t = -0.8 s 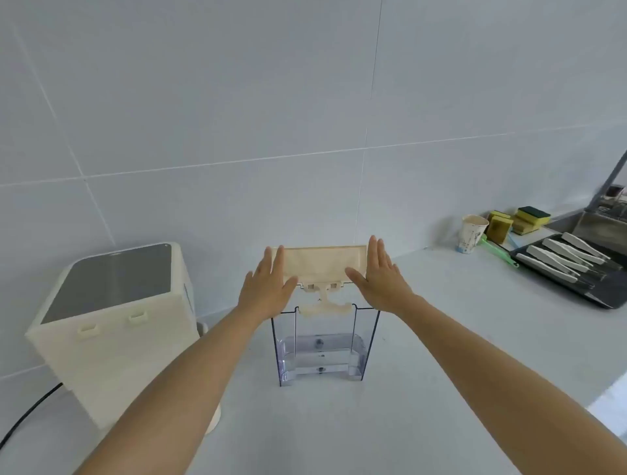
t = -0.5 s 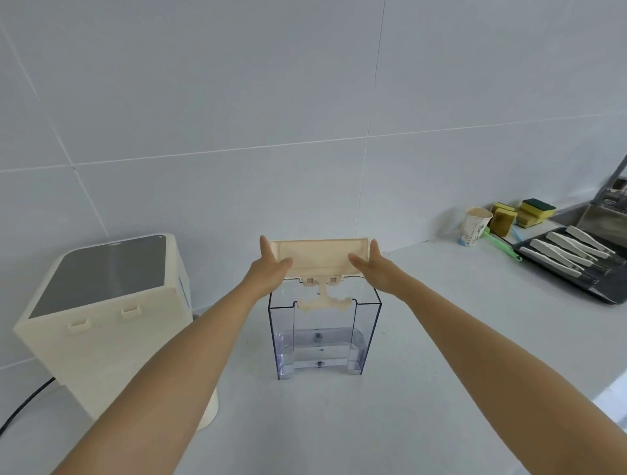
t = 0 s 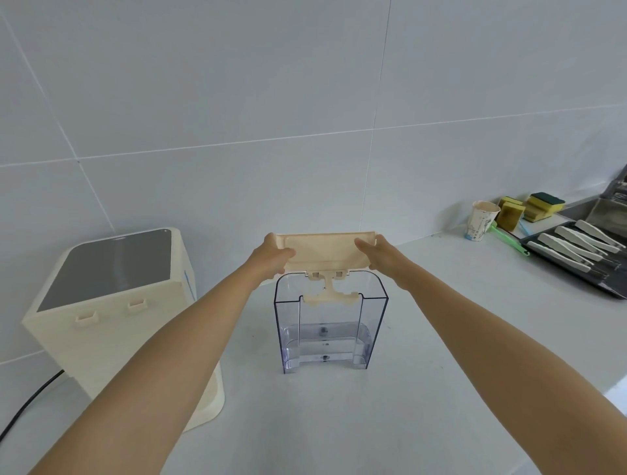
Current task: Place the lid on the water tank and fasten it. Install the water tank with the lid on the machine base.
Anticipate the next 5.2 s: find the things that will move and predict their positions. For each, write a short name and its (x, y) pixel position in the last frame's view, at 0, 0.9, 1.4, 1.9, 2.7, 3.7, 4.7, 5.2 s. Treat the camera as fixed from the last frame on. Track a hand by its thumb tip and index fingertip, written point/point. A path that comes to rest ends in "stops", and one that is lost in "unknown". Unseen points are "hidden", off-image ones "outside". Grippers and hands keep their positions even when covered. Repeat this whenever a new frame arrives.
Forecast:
cream tank lid: (324, 252) (329, 263) (331, 280) (330, 285) (326, 284) (308, 311) (294, 310) (293, 310)
clear plastic water tank: (328, 328) (328, 328) (328, 328) (328, 328) (331, 330) (313, 389) (295, 374) (302, 368)
left hand: (292, 250)/(279, 240) (293, 290)/(276, 259) (297, 327)/(282, 296) (301, 341)/(281, 301) (321, 323)/(271, 300) (310, 296)/(308, 284) (273, 289)/(219, 266) (309, 366)/(247, 337)
right hand: (354, 238)/(367, 241) (368, 271)/(384, 256) (371, 308)/(385, 285) (368, 325)/(379, 301) (356, 276)/(357, 278) (313, 339)/(330, 347) (335, 331)/(354, 285) (325, 333)/(299, 300)

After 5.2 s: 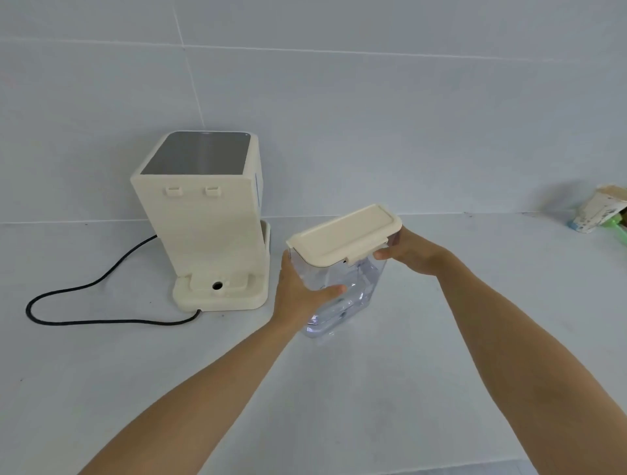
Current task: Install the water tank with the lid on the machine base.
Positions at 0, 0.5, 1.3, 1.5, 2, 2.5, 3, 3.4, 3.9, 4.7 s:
cream tank lid: (345, 234) (342, 232) (280, 183) (235, 153) (172, 150) (183, 170) (193, 181) (194, 189) (198, 195) (198, 195)
clear plastic water tank: (340, 289) (338, 288) (274, 254) (230, 228) (175, 219) (187, 232) (194, 238) (194, 243) (198, 247) (199, 252)
left hand: (347, 286)/(297, 246) (334, 276)/(304, 254) (253, 236)/(231, 213) (202, 208)/(179, 177) (128, 204)/(128, 171) (149, 215)/(144, 188) (157, 222)/(159, 185) (158, 229)/(158, 191) (161, 237)/(160, 199) (164, 240)/(157, 204)
right hand: (370, 262)/(353, 226) (372, 269)/(355, 227) (303, 231)/(316, 202) (261, 205)/(288, 192) (198, 197)/(223, 176) (195, 209)/(222, 174) (205, 217)/(228, 187) (204, 226)/(228, 197) (208, 233)/(231, 205) (207, 234)/(234, 208)

